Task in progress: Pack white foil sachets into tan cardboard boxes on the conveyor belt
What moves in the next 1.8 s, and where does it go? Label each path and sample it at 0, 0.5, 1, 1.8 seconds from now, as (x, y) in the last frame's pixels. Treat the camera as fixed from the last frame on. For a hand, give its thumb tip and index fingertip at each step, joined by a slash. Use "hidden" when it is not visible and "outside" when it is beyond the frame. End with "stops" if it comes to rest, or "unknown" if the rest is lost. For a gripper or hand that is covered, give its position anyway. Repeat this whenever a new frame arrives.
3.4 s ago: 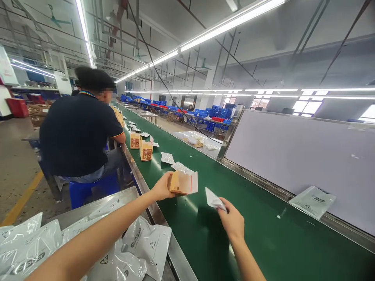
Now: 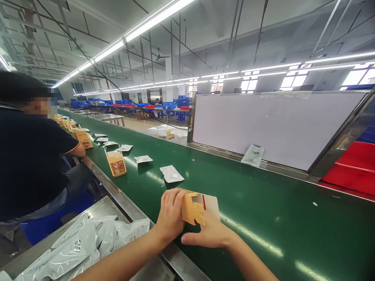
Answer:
tan cardboard box: (116, 162) (116, 162) (116, 162) (159, 189)
white foil sachet: (171, 173) (171, 173) (171, 173) (179, 183)
left hand: (182, 209)/(188, 192) (173, 221)/(174, 205) (124, 177)/(106, 172) (164, 202)/(160, 182)

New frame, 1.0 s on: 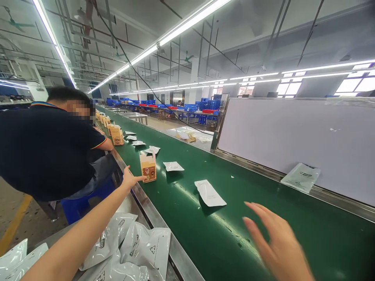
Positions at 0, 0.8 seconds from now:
tan cardboard box: (148, 167) (195, 206)
white foil sachet: (210, 193) (219, 204)
left hand: (146, 175)/(131, 167) (189, 215)/(185, 191)
right hand: (234, 212)/(236, 198) (248, 225)/(237, 217)

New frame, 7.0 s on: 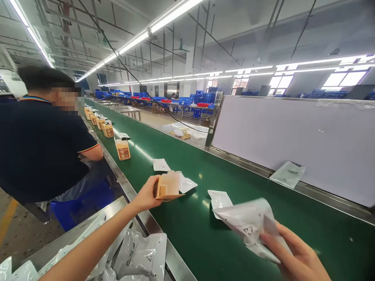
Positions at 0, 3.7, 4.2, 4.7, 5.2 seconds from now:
tan cardboard box: hidden (155, 172) (154, 178) (209, 229) outside
white foil sachet: hidden outside (311, 278) (258, 246) (259, 271)
left hand: (164, 201)/(163, 179) (166, 211)/(160, 201) (156, 188)/(147, 171) (189, 237)/(194, 207) (224, 271)/(232, 243)

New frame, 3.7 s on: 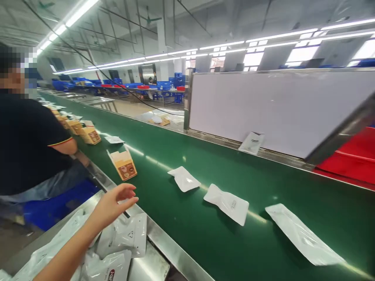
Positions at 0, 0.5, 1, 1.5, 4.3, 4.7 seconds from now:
tan cardboard box: (123, 163) (129, 170) (176, 202) (206, 232) hidden hidden
white foil sachet: (302, 236) (252, 217) (219, 205) (220, 224) hidden hidden
tan cardboard box: (90, 134) (90, 134) (90, 134) (90, 134) (108, 150) (137, 165)
white foil sachet: (227, 205) (227, 205) (227, 205) (227, 205) hidden (203, 183)
left hand: (138, 197)/(134, 190) (133, 179)/(122, 164) (163, 214)/(163, 188) (192, 231)/(195, 209) (121, 158)/(98, 155) (144, 181)/(136, 165)

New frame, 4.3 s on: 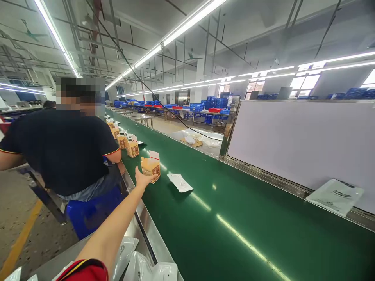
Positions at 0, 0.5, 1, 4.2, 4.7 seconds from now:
tan cardboard box: (151, 168) (190, 204) hidden hidden hidden
tan cardboard box: (132, 148) (132, 148) (132, 148) (216, 241) hidden
white foil sachet: (240, 237) (240, 237) (240, 237) (256, 268) hidden
left hand: (156, 175)/(137, 167) (179, 213)/(173, 191) outside (197, 246)/(195, 213) outside

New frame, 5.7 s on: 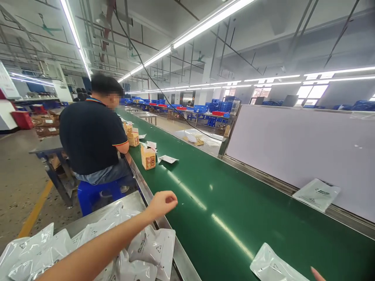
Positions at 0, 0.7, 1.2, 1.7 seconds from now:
tan cardboard box: (148, 157) (164, 163) (239, 231) (258, 251)
white foil sachet: (275, 266) (255, 258) (243, 253) outside
left hand: (175, 203)/(175, 204) (164, 171)/(159, 161) (213, 238)/(206, 206) (225, 261)/(211, 219)

